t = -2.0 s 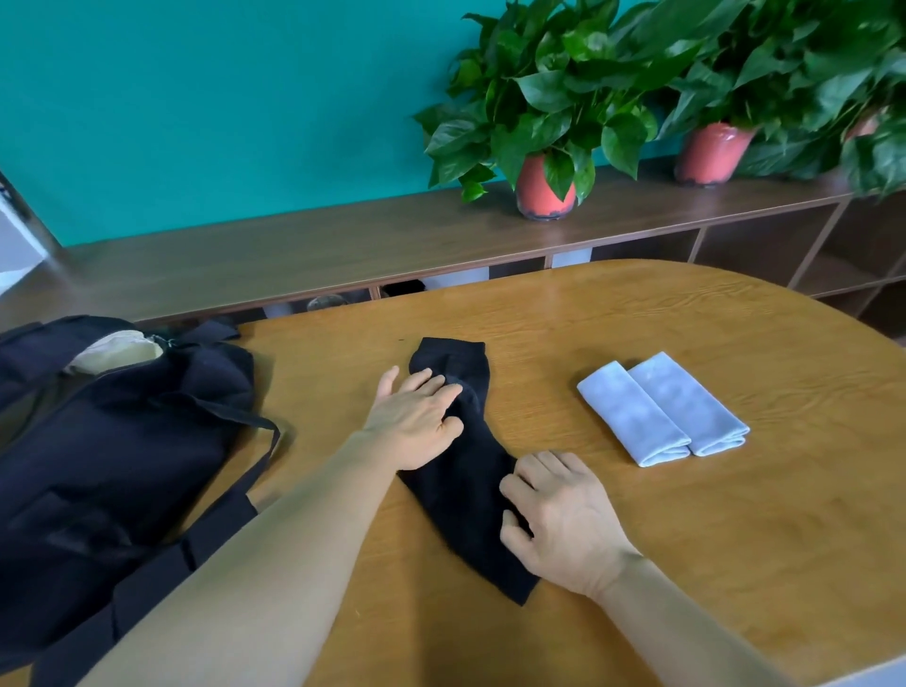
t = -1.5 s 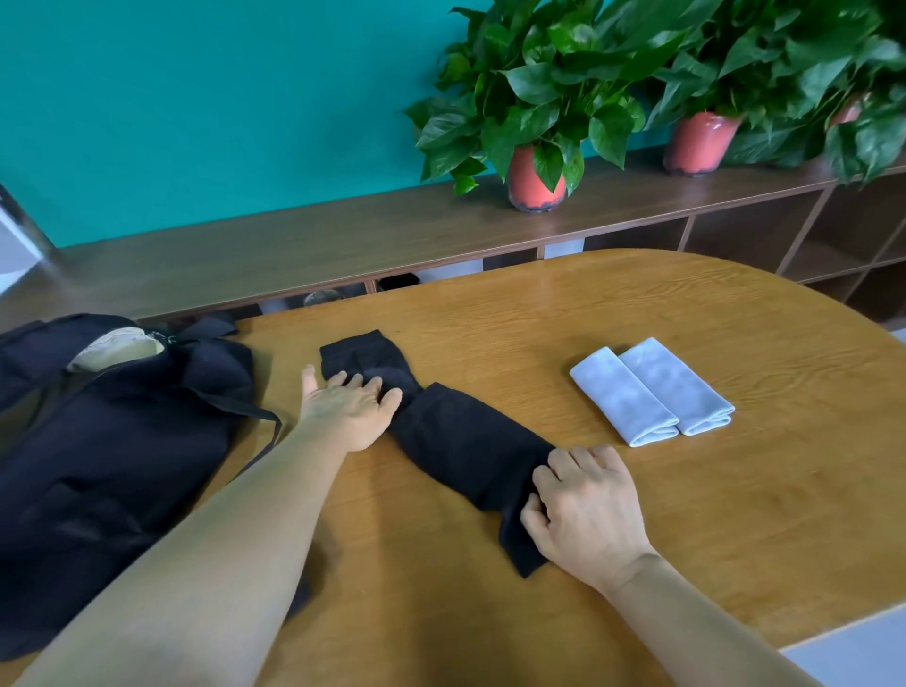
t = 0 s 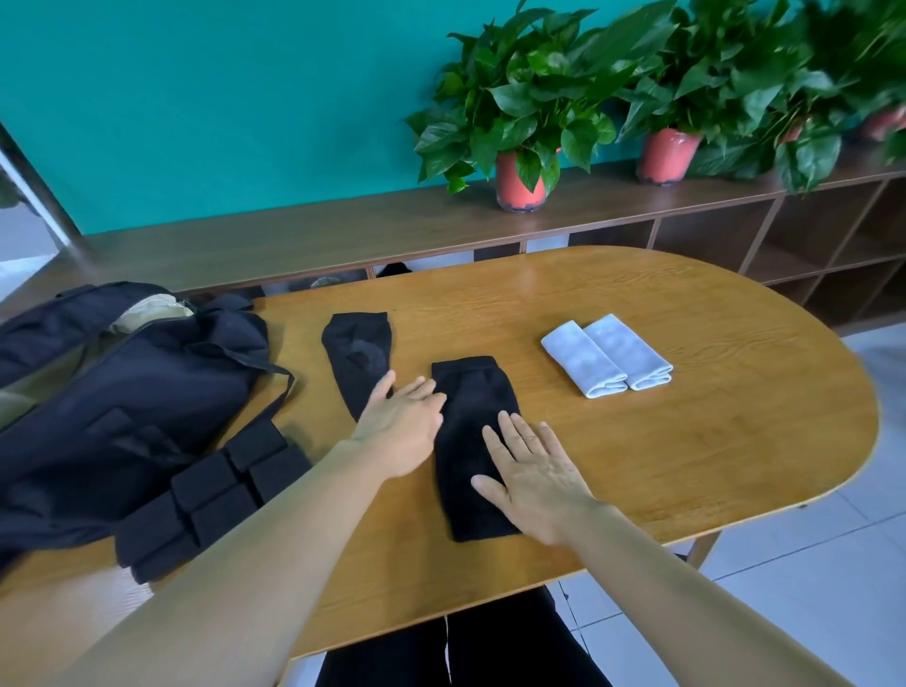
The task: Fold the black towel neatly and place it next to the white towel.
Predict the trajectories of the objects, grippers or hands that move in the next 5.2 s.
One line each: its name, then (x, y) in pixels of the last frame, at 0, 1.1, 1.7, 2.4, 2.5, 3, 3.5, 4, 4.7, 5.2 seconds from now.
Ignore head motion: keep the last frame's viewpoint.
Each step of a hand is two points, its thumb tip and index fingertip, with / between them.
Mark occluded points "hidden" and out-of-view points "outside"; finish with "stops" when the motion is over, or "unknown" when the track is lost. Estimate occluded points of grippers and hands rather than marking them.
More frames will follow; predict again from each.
black fabric sleeve: (471, 442) (477, 448) (470, 436) (474, 475) (473, 469) (476, 458) (472, 459) (472, 457) (499, 453) (496, 438)
left hand: (437, 404)/(443, 382) (488, 430)/(445, 376) (507, 525)/(458, 442) (477, 558)/(471, 556) (467, 511)/(457, 516) (458, 471)/(439, 496) (460, 471)/(434, 464) (528, 570)/(477, 482) (467, 478)/(468, 425) (558, 480)/(514, 479)
right hand: (477, 469)/(486, 419) (476, 408)/(486, 363) (485, 506)/(491, 443) (535, 533)/(522, 528) (528, 503)/(528, 511) (524, 500)/(540, 513) (522, 492)/(510, 475) (505, 536)/(504, 484) (511, 512)/(502, 469) (551, 461)/(564, 462)

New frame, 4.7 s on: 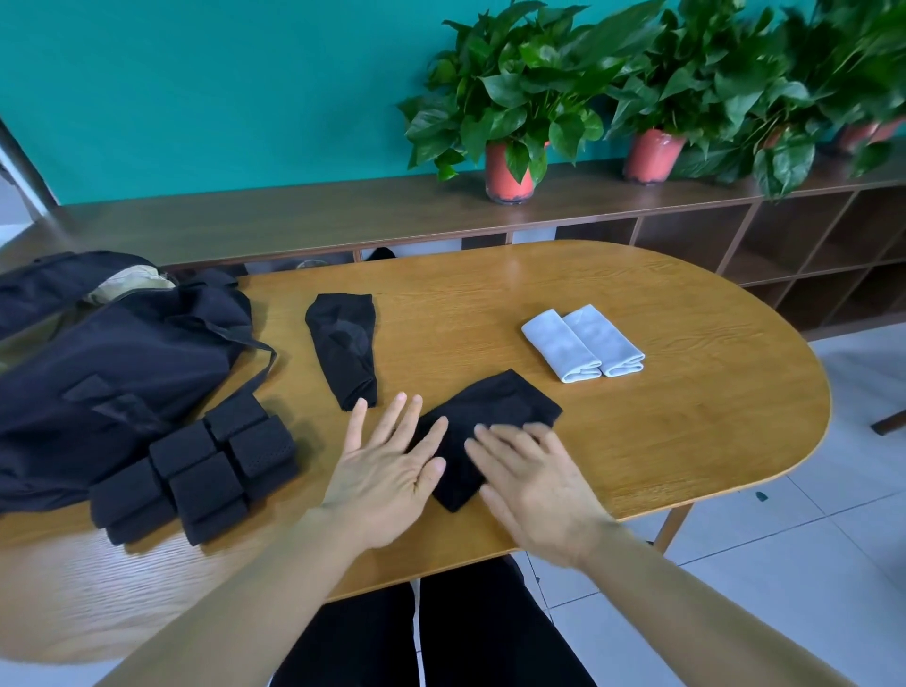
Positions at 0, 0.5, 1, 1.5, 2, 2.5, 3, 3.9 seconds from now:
black fabric sleeve: (474, 428) (472, 415) (473, 424) (458, 429) (459, 431) (464, 481) (458, 466) (457, 467)
left hand: (442, 449)/(445, 401) (528, 452)/(488, 455) (464, 436)/(445, 420) (444, 430)/(446, 389) (459, 458)/(449, 413) (463, 584)/(452, 521) (436, 479)/(429, 470) (418, 513)/(431, 486)
right hand: (483, 483)/(477, 445) (524, 438)/(537, 441) (505, 492)/(511, 489) (499, 454)/(489, 421) (479, 472)/(479, 418) (522, 558)/(494, 516) (507, 479)/(513, 484) (516, 486)/(501, 478)

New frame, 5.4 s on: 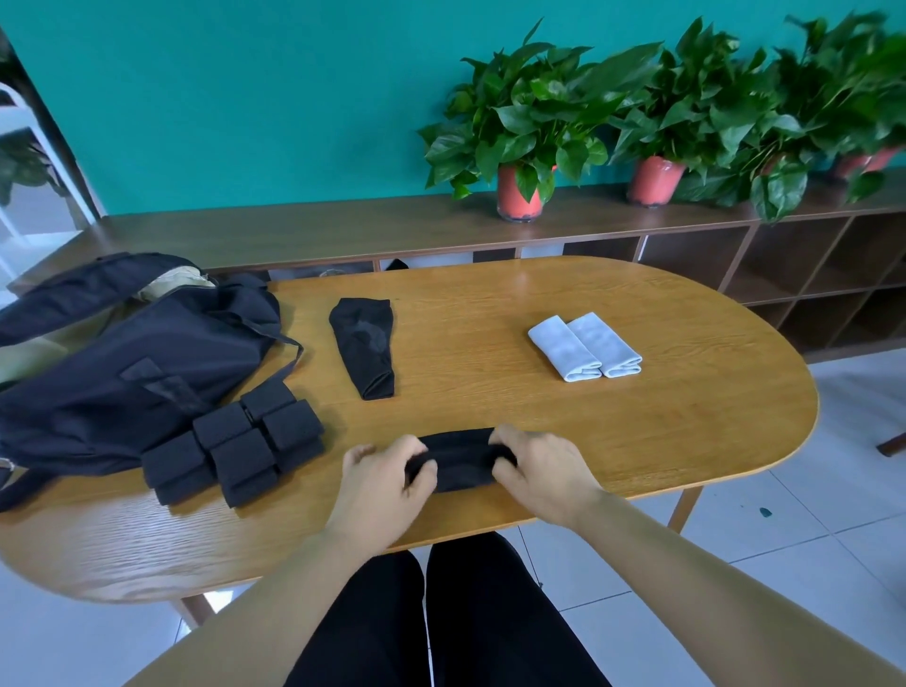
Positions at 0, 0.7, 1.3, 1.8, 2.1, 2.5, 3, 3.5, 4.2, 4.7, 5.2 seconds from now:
black fabric sleeve: (462, 459) (457, 451) (442, 448) (474, 403) (508, 358) (521, 339) stops
black fabric sleeve: (364, 346) (364, 346) (364, 346) (364, 346) (364, 346) (364, 346) (365, 343) (415, 369) (432, 398) (424, 407) (429, 416)
left hand: (434, 455)/(428, 462) (421, 423)/(406, 436) (414, 419)/(418, 411) (446, 428)/(455, 384) (467, 386)/(487, 350) (471, 378)/(487, 351) (339, 367)/(352, 338) (359, 383)/(377, 355) (417, 389)/(420, 412) (447, 426)/(421, 388) (436, 452)/(409, 402)
right hand: (501, 454)/(494, 447) (490, 418)/(497, 417) (459, 468)/(453, 435) (491, 428)/(482, 397) (509, 384)/(518, 351) (512, 363)/(530, 339) (381, 381)/(383, 347) (441, 426)/(430, 414) (484, 413)/(460, 385) (444, 431)/(446, 398) (442, 441)/(451, 395)

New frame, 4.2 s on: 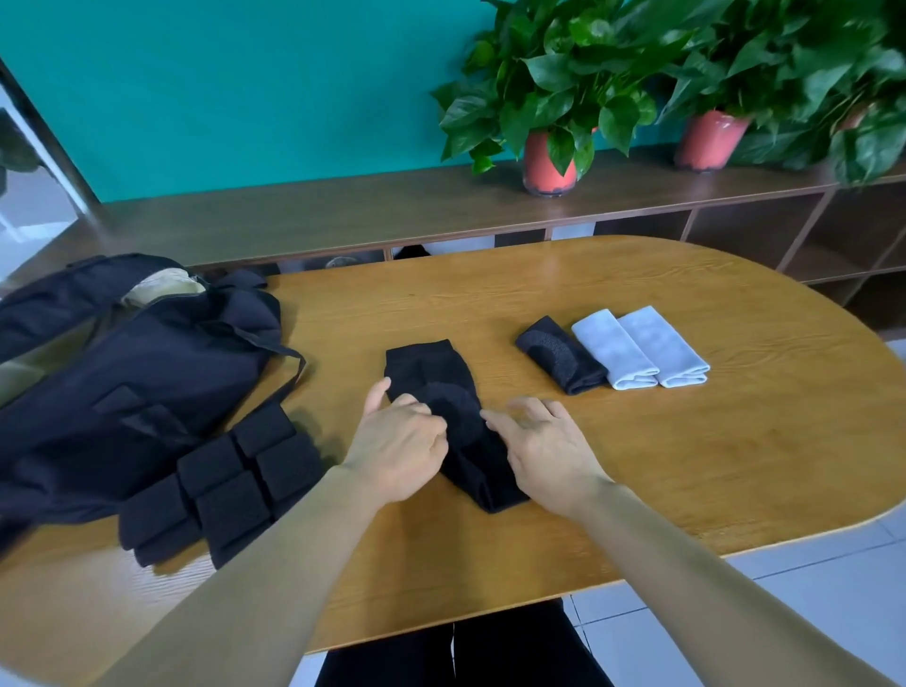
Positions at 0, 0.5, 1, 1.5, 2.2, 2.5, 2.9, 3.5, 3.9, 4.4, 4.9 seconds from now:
black fabric sleeve: (453, 419) (444, 432) (450, 445) (465, 451) (454, 457) (454, 451) (441, 444) (443, 456) (452, 497) (447, 472) (447, 471)
left hand: (435, 420)/(440, 443) (472, 469)/(440, 416) (459, 504)/(427, 433) (469, 382)/(432, 345) (446, 411)/(401, 364) (441, 409)/(403, 365) (450, 520)/(427, 453) (476, 624)/(439, 543) (434, 636)/(437, 603) (419, 519)/(394, 560) (421, 539)/(418, 520)
right hand: (515, 445)/(486, 410) (468, 473)/(470, 426) (467, 489)/(477, 426) (465, 386)/(461, 339) (457, 400)/(464, 358) (462, 396)/(473, 354) (462, 510)/(462, 447) (478, 598)/(475, 520) (523, 599)/(507, 583) (490, 512)/(514, 534) (497, 511)/(505, 500)

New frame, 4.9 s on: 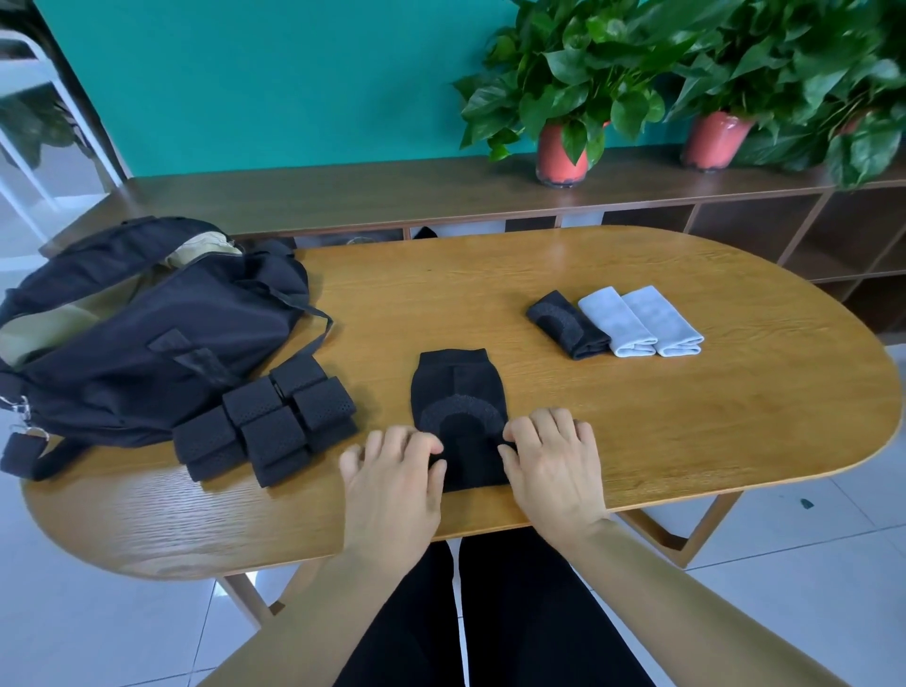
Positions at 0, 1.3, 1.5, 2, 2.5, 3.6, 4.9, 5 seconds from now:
black fabric sleeve: (462, 418) (480, 395) (476, 395) (490, 395) (486, 405) (483, 438) (470, 429) (473, 429)
left hand: (441, 465)/(438, 449) (497, 431)/(473, 384) (528, 435)/(486, 393) (482, 410)/(468, 387) (454, 405)/(464, 367) (469, 558)/(476, 481) (445, 438)/(431, 430) (459, 451)/(456, 438)
right hand: (508, 447)/(515, 437) (534, 402)/(526, 367) (524, 392)/(512, 358) (548, 452)/(544, 436) (516, 471)/(505, 433) (538, 544)/(515, 477) (515, 451)/(534, 444) (520, 427)/(533, 433)

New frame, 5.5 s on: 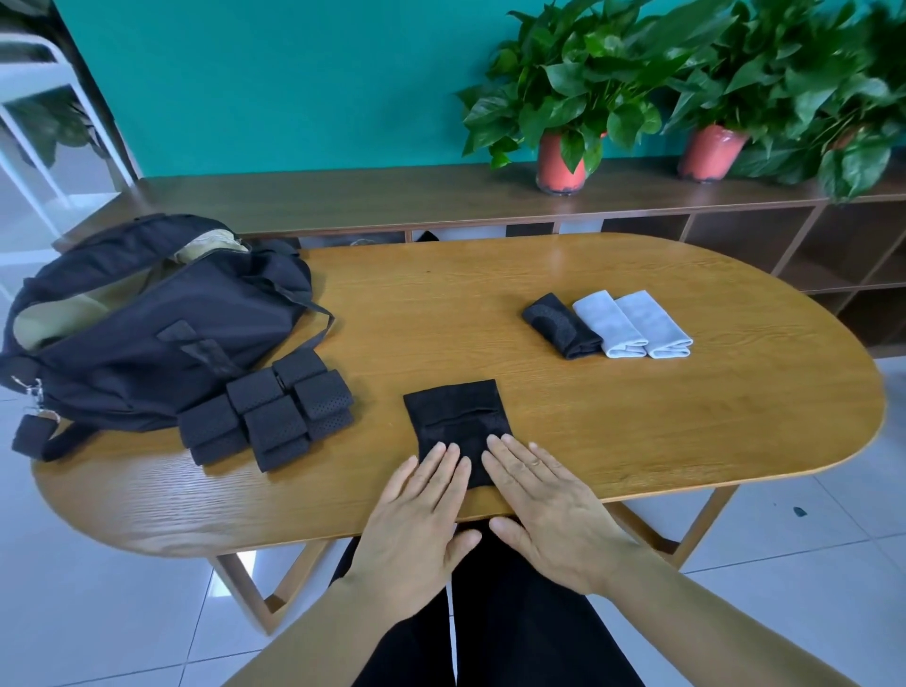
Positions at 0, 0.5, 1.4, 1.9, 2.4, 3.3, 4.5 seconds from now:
black fabric sleeve: (460, 429) (462, 467) (456, 431) (454, 432) (472, 392) (522, 314) (503, 321)
left hand: (472, 526)/(460, 465) (442, 526)/(443, 512) (428, 411)/(417, 387) (428, 419)/(417, 405) (459, 421)/(459, 375) (489, 332)/(511, 303) (293, 416)/(235, 376)
right hand: (492, 513)/(492, 452) (513, 508)/(502, 491) (490, 401)/(494, 399) (496, 413)/(497, 415) (486, 421)/(476, 388) (526, 361)/(530, 341) (289, 387)/(304, 340)

